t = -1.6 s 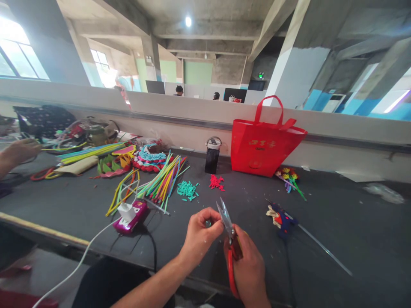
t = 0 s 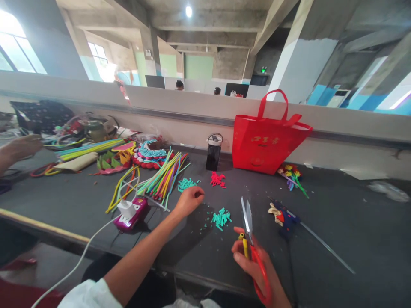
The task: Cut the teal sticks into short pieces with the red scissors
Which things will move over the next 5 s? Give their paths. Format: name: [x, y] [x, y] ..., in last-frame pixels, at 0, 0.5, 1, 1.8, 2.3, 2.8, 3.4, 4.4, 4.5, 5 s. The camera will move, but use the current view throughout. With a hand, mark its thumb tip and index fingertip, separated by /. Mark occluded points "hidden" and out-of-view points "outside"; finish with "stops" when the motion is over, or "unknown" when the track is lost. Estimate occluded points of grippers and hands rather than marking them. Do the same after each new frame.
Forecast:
red-handled scissors: [250, 238] hidden hidden [240, 232] [239, 234] [239, 235] [241, 236] [242, 222] [243, 223] [259, 210]
short teal stick piece: hidden hidden hidden [225, 211] [226, 211] [226, 211] [229, 212] [230, 195] [231, 197] [236, 219]
left hand: [201, 197]/[205, 196] [223, 216]/[227, 216] [222, 219]/[225, 219] [227, 218]/[225, 216] [230, 217]/[228, 220] [231, 216]/[229, 221] [236, 214]/[232, 218] [234, 199]/[232, 206] [234, 200]/[232, 207] [238, 225]/[234, 231]

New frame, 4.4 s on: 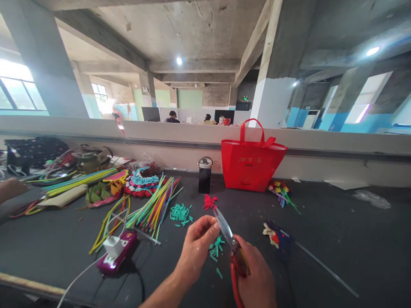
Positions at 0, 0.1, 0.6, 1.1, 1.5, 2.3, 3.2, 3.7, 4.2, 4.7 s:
red-handled scissors: [234, 248] [236, 250] [246, 233] [237, 233] [235, 242] [222, 269] [224, 271] [222, 268] [240, 243] [237, 241]
short teal stick piece: [218, 220] [219, 222] [225, 245] [219, 247] [214, 244] [211, 240] [211, 238] [211, 237] [220, 252] [219, 253]
left hand: [221, 224]/[220, 231] [221, 225]/[221, 232] [226, 252]/[224, 258] [220, 254]/[219, 257] [213, 246]/[212, 251] [211, 240]/[211, 245] [211, 240]/[212, 246] [212, 239]/[212, 244] [219, 257]/[219, 261] [222, 258]/[219, 262]
right hand: [237, 256]/[234, 238] [237, 258]/[234, 241] [232, 241]/[233, 226] [222, 242]/[226, 228] [223, 244]/[225, 233] [216, 274]/[222, 258] [216, 278]/[221, 260] [214, 278]/[216, 261] [224, 251]/[227, 235] [222, 248]/[226, 233]

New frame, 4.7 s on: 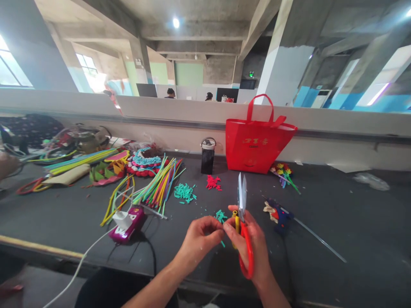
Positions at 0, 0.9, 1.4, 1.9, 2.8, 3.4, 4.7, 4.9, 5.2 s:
red-handled scissors: [241, 216] [226, 237] [229, 238] [227, 238] [229, 237] [245, 238] [252, 243] [246, 241] [234, 245]
short teal stick piece: [223, 227] [217, 217] [215, 210] [216, 213] [216, 210] [200, 201] hidden hidden hidden
short teal stick piece: [223, 244] [223, 244] [223, 244] [223, 244] [223, 244] [223, 244] [228, 233] [218, 208] [222, 215]
left hand: [227, 231]/[223, 234] [217, 216]/[217, 220] [215, 214]/[216, 217] [217, 215]/[217, 219] [217, 215]/[216, 222] [200, 201]/[198, 205] [223, 237]/[224, 238] [218, 217]/[219, 220] [223, 221]/[222, 222]
right hand: [227, 222]/[229, 210] [229, 244]/[227, 229] [223, 243]/[227, 230] [226, 245]/[226, 232] [225, 242]/[225, 230] [236, 241]/[238, 234] [238, 248]/[240, 235] [235, 248]/[238, 233] [225, 251]/[230, 233]

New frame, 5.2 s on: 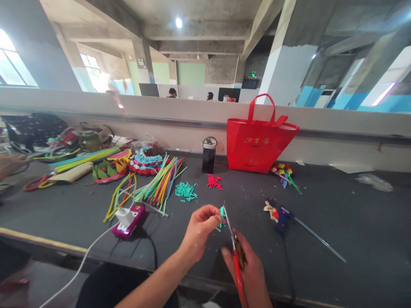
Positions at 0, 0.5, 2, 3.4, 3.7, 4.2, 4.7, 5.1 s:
red-handled scissors: [234, 243] [234, 243] [238, 238] [237, 233] [230, 238] [231, 238] [231, 236] [231, 233]
short teal stick piece: [222, 212] [226, 214] [230, 220] [222, 214] [222, 216] [224, 218] stops
left hand: [223, 219]/[222, 220] [229, 220]/[226, 222] [232, 225]/[229, 226] [223, 219]/[222, 222] [224, 219]/[224, 223] [227, 222]/[225, 224] [228, 221]/[225, 222] [229, 223]/[226, 225]
right hand: [225, 248]/[230, 231] [225, 247]/[230, 232] [228, 240]/[230, 231] [228, 233]/[232, 221] [223, 240]/[228, 226] [226, 241]/[230, 227] [225, 239]/[230, 226] [227, 237]/[230, 222]

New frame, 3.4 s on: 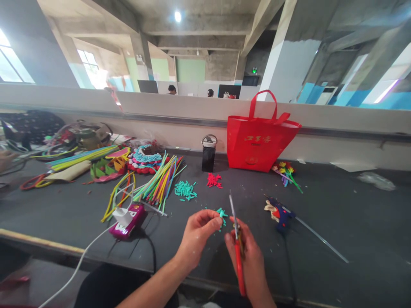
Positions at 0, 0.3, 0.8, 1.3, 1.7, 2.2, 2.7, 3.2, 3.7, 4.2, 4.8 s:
red-handled scissors: [237, 234] [230, 238] stops
short teal stick piece: [222, 215] [222, 217] [225, 219] [225, 219] [227, 221] [226, 220] [222, 215] [223, 215] [223, 218] [224, 220] [225, 221]
left hand: [223, 220]/[222, 223] [224, 220]/[224, 224] [227, 223]/[225, 225] [229, 222]/[225, 223] [229, 224]/[226, 226] [228, 223]/[226, 225] [224, 220]/[223, 224] [225, 224]/[224, 228] [226, 226]/[224, 228] stops
right hand: [229, 234]/[233, 221] [223, 241]/[228, 226] [226, 242]/[230, 227] [225, 240]/[230, 226] [227, 238]/[230, 222] [226, 238]/[229, 224] [226, 241]/[228, 227] [228, 244]/[231, 227] [226, 243]/[228, 228] [226, 242]/[226, 228] [228, 243]/[224, 228]

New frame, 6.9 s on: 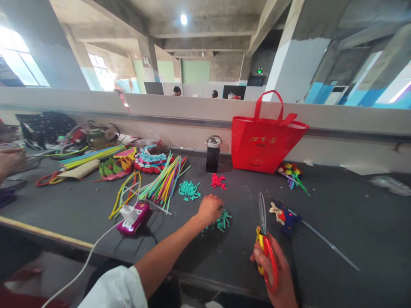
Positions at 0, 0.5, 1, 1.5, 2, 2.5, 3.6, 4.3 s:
red-handled scissors: [264, 234] [265, 231] [241, 216] [244, 215] [238, 222] [231, 230] [237, 228] [246, 213]
short teal stick piece: hidden hidden hidden [231, 223] [224, 217] [224, 205] [226, 207] [229, 222]
left hand: [221, 210]/[224, 211] [221, 209]/[224, 209] [229, 226]/[231, 229] [228, 224]/[231, 226] [225, 221]/[224, 224] [224, 211]/[224, 213] [225, 212]/[226, 219] [229, 226]/[228, 230]
right hand: [258, 246]/[259, 234] [257, 244]/[260, 230] [234, 221]/[241, 213] [237, 221]/[244, 212] unknown

